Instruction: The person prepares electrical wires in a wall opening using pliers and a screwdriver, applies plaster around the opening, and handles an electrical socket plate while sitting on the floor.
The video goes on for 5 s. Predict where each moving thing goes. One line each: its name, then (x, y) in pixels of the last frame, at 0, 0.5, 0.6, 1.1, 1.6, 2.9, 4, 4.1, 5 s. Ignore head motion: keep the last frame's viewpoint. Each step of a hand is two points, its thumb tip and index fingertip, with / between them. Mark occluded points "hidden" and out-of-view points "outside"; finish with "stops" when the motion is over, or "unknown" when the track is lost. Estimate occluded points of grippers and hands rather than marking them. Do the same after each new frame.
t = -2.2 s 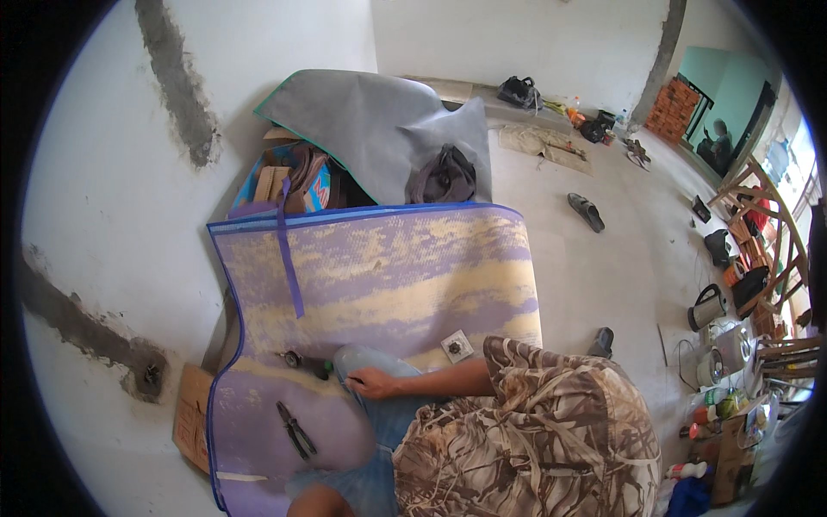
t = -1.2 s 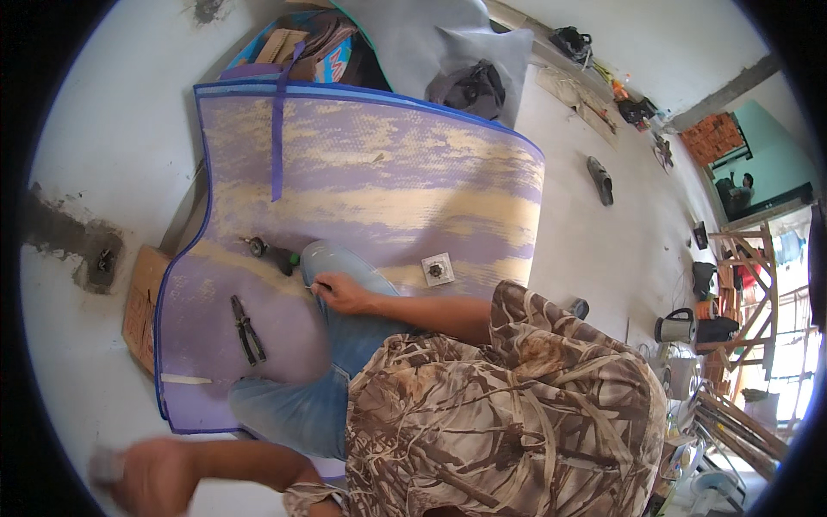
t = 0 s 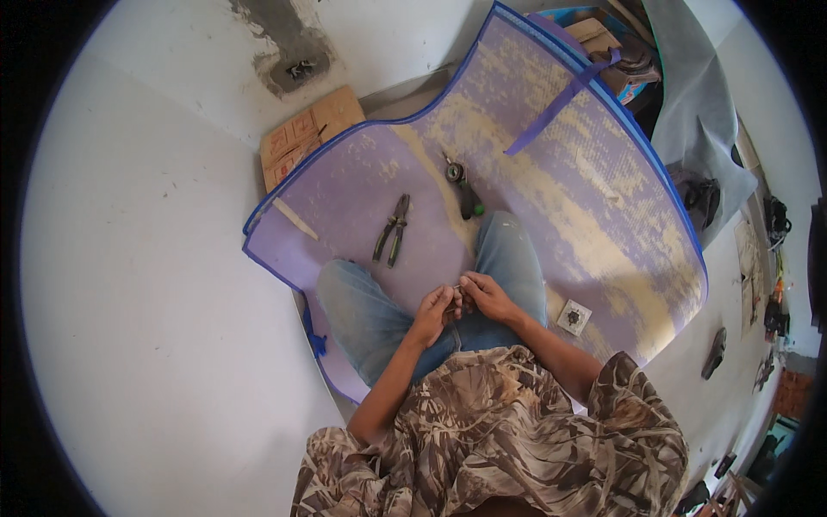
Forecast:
clear-handled tester screwdriver: hidden hidden hidden hidden hidden (438, 183) (313, 115) (313, 115) (305, 113)
small metal screw: hidden hidden hidden hidden hidden (314, 149) (297, 86) stops
left hand: (449, 288)/(456, 297) (440, 287)/(443, 292) (434, 288)/(438, 298) (450, 289)/(453, 290) (442, 293)/(446, 291) (316, 149)/(310, 147) (300, 87)/(303, 90) stops
right hand: (462, 280)/(463, 294) (486, 193)/(490, 192) (482, 196)/(486, 196) (488, 191)/(491, 189) (487, 197)/(487, 187) (433, 189)/(430, 181) (313, 122)/(319, 118) (313, 122)/(319, 118) (309, 114)/(304, 116)

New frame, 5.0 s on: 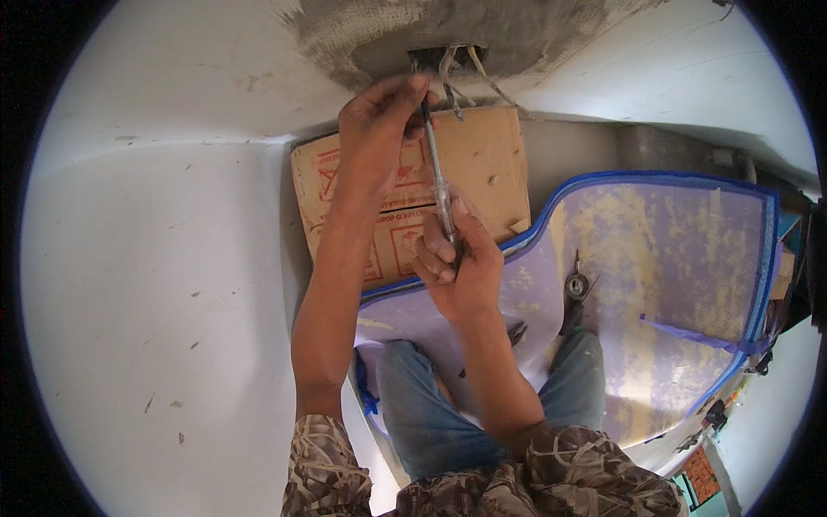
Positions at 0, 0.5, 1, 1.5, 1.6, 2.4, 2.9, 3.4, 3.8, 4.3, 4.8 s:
left hand: (418, 79)/(427, 84) (430, 97)/(440, 113) (416, 96)/(432, 106) (421, 96)/(436, 105) (421, 94)/(436, 104) (424, 93)/(427, 90) (424, 92)/(413, 75) (422, 89)/(418, 76) (420, 91)/(418, 76) (424, 92)/(423, 85) (423, 96)/(427, 96)
right hand: (455, 207)/(430, 180) (444, 212)/(432, 184) (431, 222)/(434, 189) (436, 222)/(443, 188) (439, 231)/(442, 195) (451, 219)/(452, 178) (448, 208)/(447, 167) (439, 206)/(441, 165) (434, 204)/(436, 166) (434, 211)/(445, 169) (456, 217)/(460, 177)

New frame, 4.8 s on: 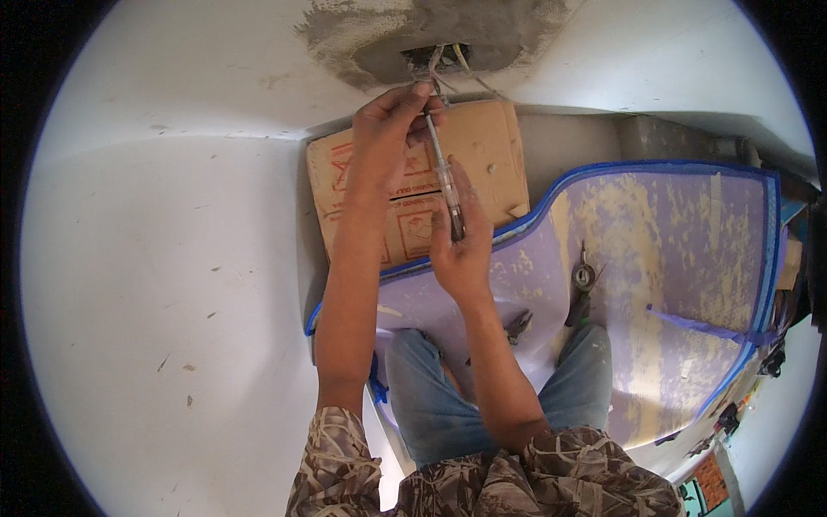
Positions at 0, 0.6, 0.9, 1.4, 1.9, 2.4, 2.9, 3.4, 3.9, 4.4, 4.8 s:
clear-handled tester screwdriver: (443, 172) (437, 173) (436, 174) (437, 171) (439, 171) (439, 175) (437, 175) (438, 176) (440, 170) (438, 174) (448, 188)
small metal screw: (419, 76) (418, 76) (413, 75) (417, 74) (417, 74) (417, 75) (416, 76) (417, 76) (418, 74) (415, 74) (508, 170)
left hand: (422, 92)/(427, 92) (417, 87)/(429, 91) (413, 86)/(425, 91) (423, 95)/(435, 100) (414, 93)/(433, 101) (428, 99)/(433, 111) (425, 96)/(433, 107) (417, 94)/(434, 101) (421, 92)/(434, 102) (424, 94)/(410, 75) (440, 108)/(429, 88)
right hand: (454, 198)/(459, 164) (454, 203)/(444, 176) (452, 213)/(434, 184) (471, 215)/(429, 192) (474, 216)/(434, 194) (468, 219)/(430, 197) (447, 208)/(440, 177) (435, 217)/(443, 187) (449, 207)/(451, 173) (443, 206)/(438, 186) (452, 233)/(445, 213)

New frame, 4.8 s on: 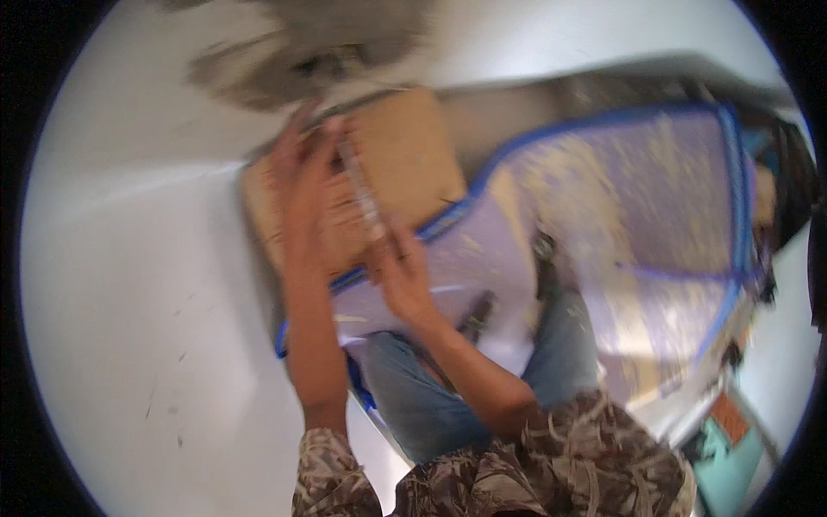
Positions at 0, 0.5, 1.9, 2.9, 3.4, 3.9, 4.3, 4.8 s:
clear-handled tester screwdriver: (362, 194) (541, 259) stops
green and black ratchet screwdriver: (547, 269) (547, 269) (389, 166) (360, 220) (387, 167) (386, 167) (374, 186) (347, 202)
small metal screw: (425, 162) (527, 236) (298, 95) (300, 97) (301, 98) (301, 91) stops
left hand: (334, 117)/(325, 99) (531, 244)/(524, 235) (300, 103)/(303, 90) (328, 111)/(335, 104) (303, 99)/(308, 85) (306, 96)/(312, 82) (304, 98)/(312, 84) (301, 87)/(315, 83)
right hand: (378, 237)/(371, 217) (545, 280)/(553, 255) (424, 206)/(404, 165) (361, 261)/(366, 216) (417, 205)/(404, 166) (416, 211)/(402, 169) (394, 230)/(387, 184) (394, 228)/(344, 212)

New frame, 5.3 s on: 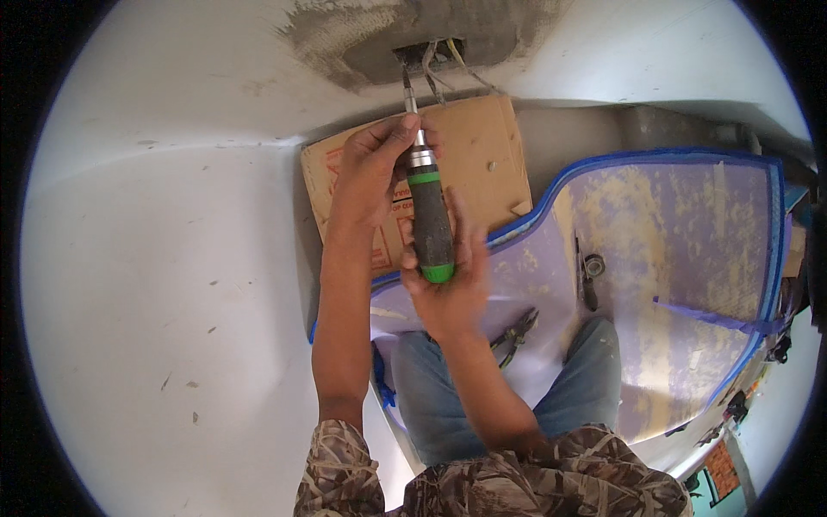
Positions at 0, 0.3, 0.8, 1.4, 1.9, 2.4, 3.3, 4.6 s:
left hand: (412, 119)/(428, 126) (439, 153)/(431, 159) (446, 173)/(440, 152) (443, 200)/(422, 164) (441, 200)/(425, 166) (443, 195)/(426, 162) (445, 190)/(425, 148) (445, 185)/(433, 151)
right hand: (470, 233)/(437, 199) (483, 236)/(439, 215) (470, 244)/(459, 223) (490, 247)/(456, 223) (485, 247)/(453, 224) (484, 245)/(456, 224) (489, 245)/(460, 226) (472, 245)/(455, 228)

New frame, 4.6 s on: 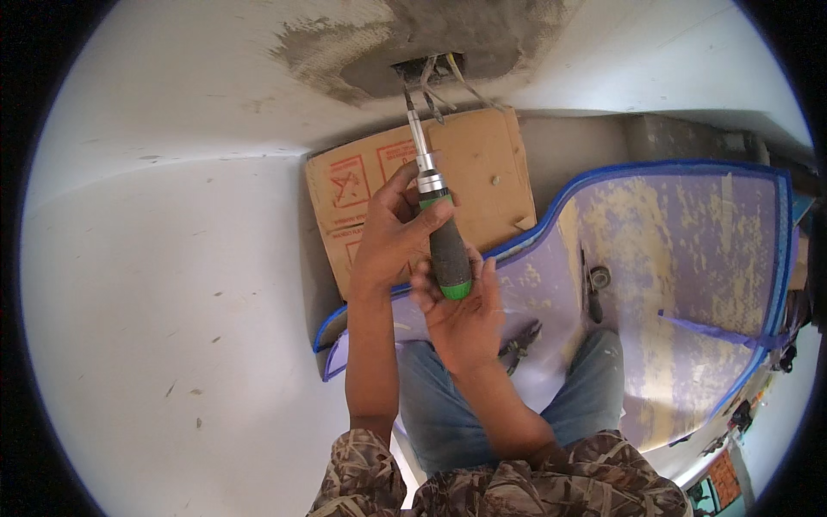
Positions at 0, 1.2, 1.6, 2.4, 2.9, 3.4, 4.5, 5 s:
green and black ratchet screwdriver: (439, 220) (458, 211) (490, 269) (568, 331) (615, 284) (602, 292) stops
bunch of electrical wires: (439, 80) (439, 80) (438, 79) (423, 80) (420, 76) (404, 69) (430, 79) (445, 78)
left hand: (449, 201)/(438, 165) (426, 185)/(425, 165) (405, 80)/(419, 88) (384, 80)/(388, 84) (382, 76)/(375, 85) (368, 81)/(371, 91) (389, 91)/(390, 96) (396, 84)/(406, 99)
right hand: (476, 262)/(460, 244) (491, 258)/(477, 232) (509, 314)/(511, 283) (590, 360)/(582, 342) (619, 312)/(629, 296) (613, 399)/(610, 391) (579, 416)/(572, 411) (598, 386)/(593, 381)

